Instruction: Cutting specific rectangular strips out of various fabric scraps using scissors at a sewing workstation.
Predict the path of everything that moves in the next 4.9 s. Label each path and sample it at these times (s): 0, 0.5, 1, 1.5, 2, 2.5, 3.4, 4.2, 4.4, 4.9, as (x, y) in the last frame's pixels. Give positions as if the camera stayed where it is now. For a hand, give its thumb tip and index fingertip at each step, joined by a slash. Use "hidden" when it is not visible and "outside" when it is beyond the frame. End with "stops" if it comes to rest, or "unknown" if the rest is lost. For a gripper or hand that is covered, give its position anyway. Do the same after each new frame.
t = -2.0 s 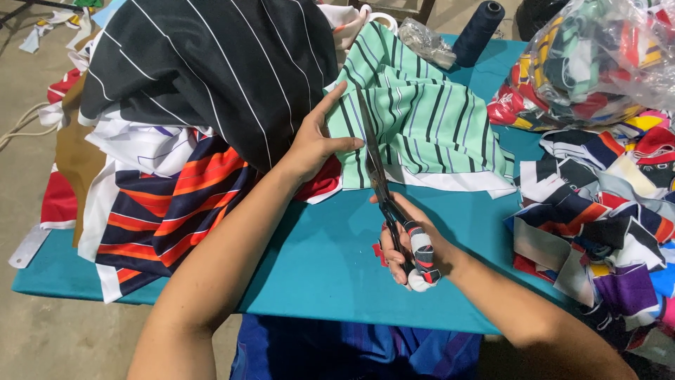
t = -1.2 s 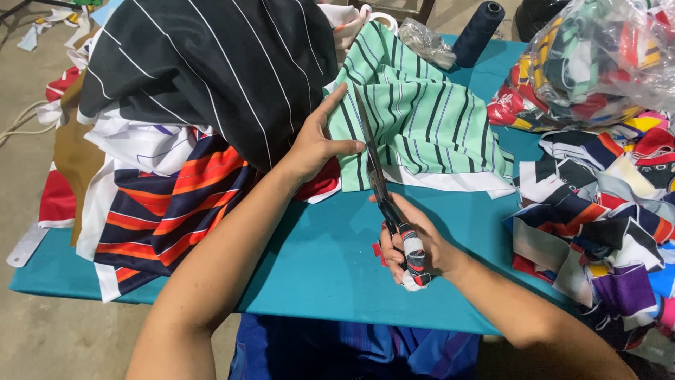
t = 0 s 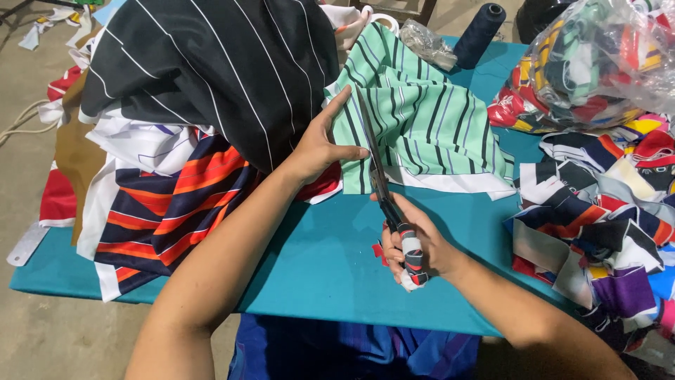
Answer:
left hand: (361, 154)/(346, 85) (356, 126)/(346, 86) (362, 141)/(347, 84) (364, 143)/(344, 82) (363, 145)/(343, 83) (364, 147)/(344, 83) (364, 146)/(345, 84) (362, 139)/(348, 82) (364, 142)/(348, 82) (365, 143)/(346, 82)

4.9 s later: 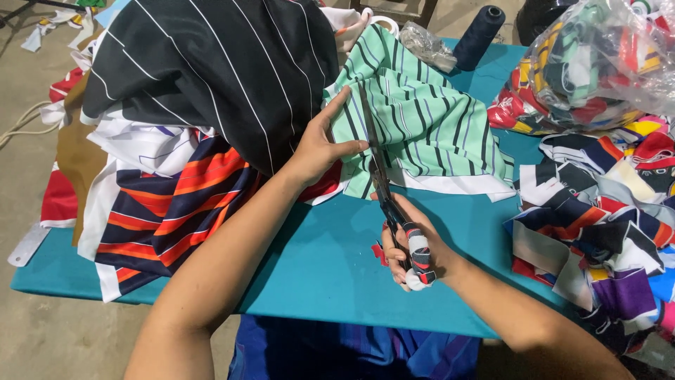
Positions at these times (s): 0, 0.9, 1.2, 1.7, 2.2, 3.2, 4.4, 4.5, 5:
left hand: (365, 145)/(346, 83) (372, 155)/(353, 85) (368, 155)/(350, 86) (354, 126)/(350, 87) (358, 140)/(345, 81) (357, 136)/(345, 81) (368, 150)/(346, 85) stops
right hand: (397, 233)/(371, 200) (387, 237)/(372, 195) (384, 239)/(376, 192) (389, 241)/(377, 191) (388, 235)/(373, 199) (395, 232)/(372, 197) (402, 226)/(373, 192) (394, 230)/(373, 195) (390, 239)/(373, 195)

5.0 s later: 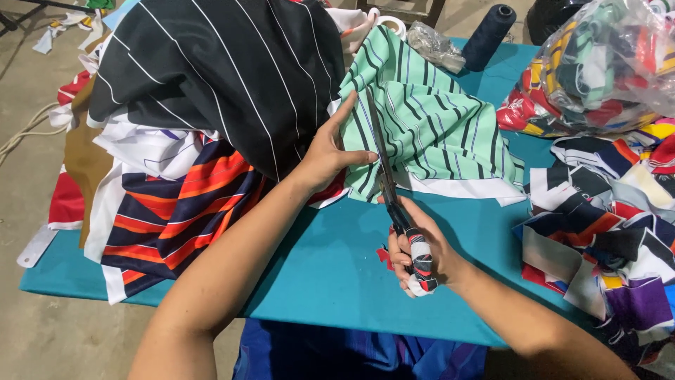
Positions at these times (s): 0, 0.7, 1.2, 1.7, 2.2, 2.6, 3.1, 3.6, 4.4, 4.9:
large tailor's scissors with fabric-wrapped handle: (389, 194) (389, 195) (389, 195) (419, 195) (506, 157) (426, 129) (564, 104) (449, 124) (481, 121) (488, 117)
mint green striped fabric: (424, 128) (424, 128) (423, 129) (421, 130) (413, 123) (410, 127) (424, 136) (426, 147) (437, 154) (434, 160)
left hand: (370, 158)/(349, 90) (371, 163)/(353, 93) (367, 162)/(350, 91) (331, 108)/(342, 95) (367, 145)/(384, 131) (364, 150)/(378, 119) (389, 186)/(406, 168) (394, 169)/(398, 156) (421, 213)/(399, 223) (389, 169)/(384, 167)
right hand: (394, 247)/(377, 202) (395, 241)/(383, 199) (396, 239)/(384, 195) (434, 260)/(420, 202) (491, 229)/(492, 176) (444, 182)/(448, 131) (518, 143)/(576, 113) (458, 177)/(472, 130) (454, 165)/(492, 129) (477, 166)/(502, 125)

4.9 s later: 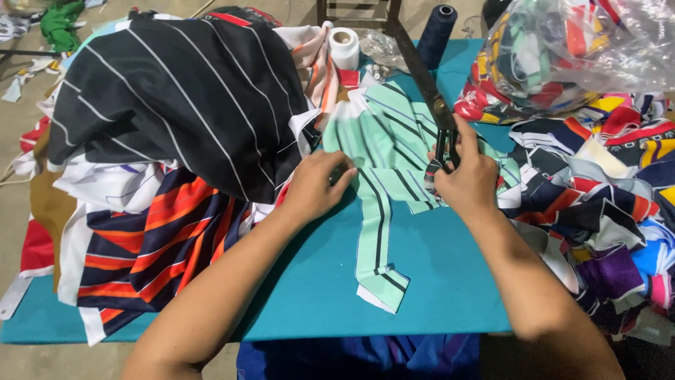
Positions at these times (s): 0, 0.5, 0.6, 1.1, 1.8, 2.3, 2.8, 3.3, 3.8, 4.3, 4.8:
large tailor's scissors with fabric-wrapped handle: (441, 112) (427, 117) (430, 117) (484, 109) (433, 121) (444, 115) (416, 127) (426, 120) (410, 140) (416, 139) (408, 149)
mint green striped fabric: (397, 158) (402, 164) (403, 165) (411, 174) (411, 160) (412, 152) (410, 149) (410, 150) (408, 143) (404, 141) (407, 145)
left hand: (354, 173)/(350, 172) (343, 181)/(346, 166) (342, 180)/(340, 168) (418, 118)/(395, 100) (352, 144)/(346, 130) (349, 151)/(338, 146) (371, 162)/(362, 140) (384, 177)/(391, 177) (361, 159)/(379, 152) (367, 176)/(388, 164) (354, 153)/(371, 143)
right hand: (439, 160)/(454, 118) (423, 160)/(441, 122) (434, 166)/(443, 119) (453, 143)/(495, 107) (421, 160)/(444, 121) (442, 163)/(461, 120) (405, 172)/(423, 134) (412, 163)/(438, 129) (397, 181)/(416, 140) (414, 187)/(415, 147) (431, 165)/(386, 189)

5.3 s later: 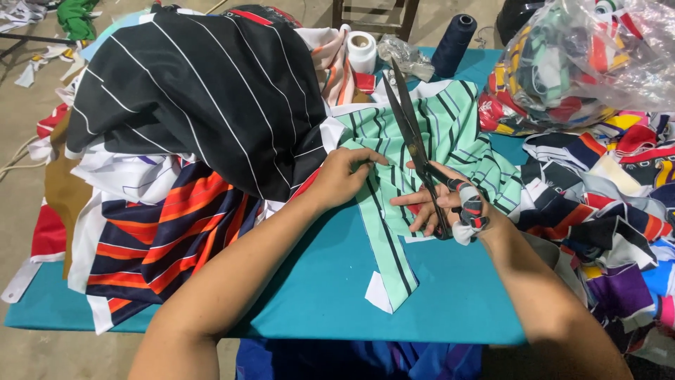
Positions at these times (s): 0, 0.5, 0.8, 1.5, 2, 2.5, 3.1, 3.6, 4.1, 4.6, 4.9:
large tailor's scissors with fabric-wrapped handle: (419, 156) (415, 164) (428, 162) (394, 182) (418, 193) (378, 191) (373, 189) stops
left hand: (368, 162)/(387, 158) (369, 168)/(388, 160) (364, 165)/(385, 156) (333, 116)/(342, 109) (343, 127)/(340, 102) (351, 138)/(341, 95) (355, 143)/(345, 100) (360, 147)/(347, 93) (349, 127)/(341, 86) (348, 121)/(341, 83) (346, 123)/(343, 92)
right hand: (437, 207)/(405, 163) (450, 200)/(411, 167) (454, 205)/(411, 175) (451, 209)/(378, 193) (497, 205)/(401, 194) (434, 209)/(380, 246) (392, 230)/(363, 200) (387, 232)/(362, 202) (389, 233)/(363, 199) (394, 234)/(361, 194) (395, 232)/(359, 199)

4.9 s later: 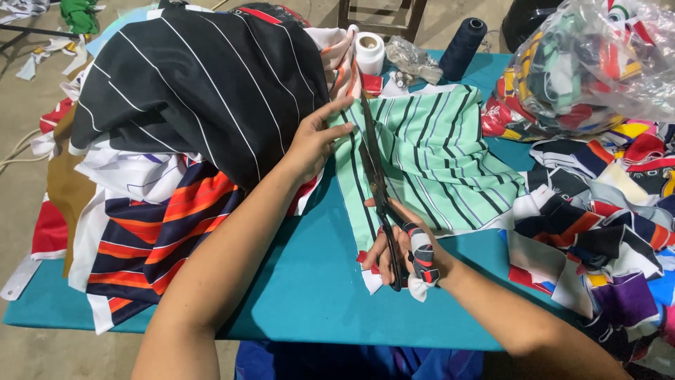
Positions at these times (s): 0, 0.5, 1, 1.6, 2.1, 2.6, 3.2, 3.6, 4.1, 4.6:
left hand: (353, 126)/(351, 94) (362, 138)/(356, 98) (368, 147)/(352, 92) (368, 154)/(354, 90) (371, 158)/(355, 91) (370, 157)/(356, 90) (364, 145)/(355, 90) (368, 152)/(355, 90) (369, 154)/(355, 91) (364, 154)/(352, 92)
right hand: (401, 237)/(364, 203) (396, 242)/(365, 204) (395, 244)/(368, 202) (396, 246)/(369, 204) (401, 247)/(369, 203) (382, 254)/(368, 205) (394, 244)/(367, 204) (390, 244)/(369, 206) (396, 240)/(371, 207) (390, 264)/(368, 208)

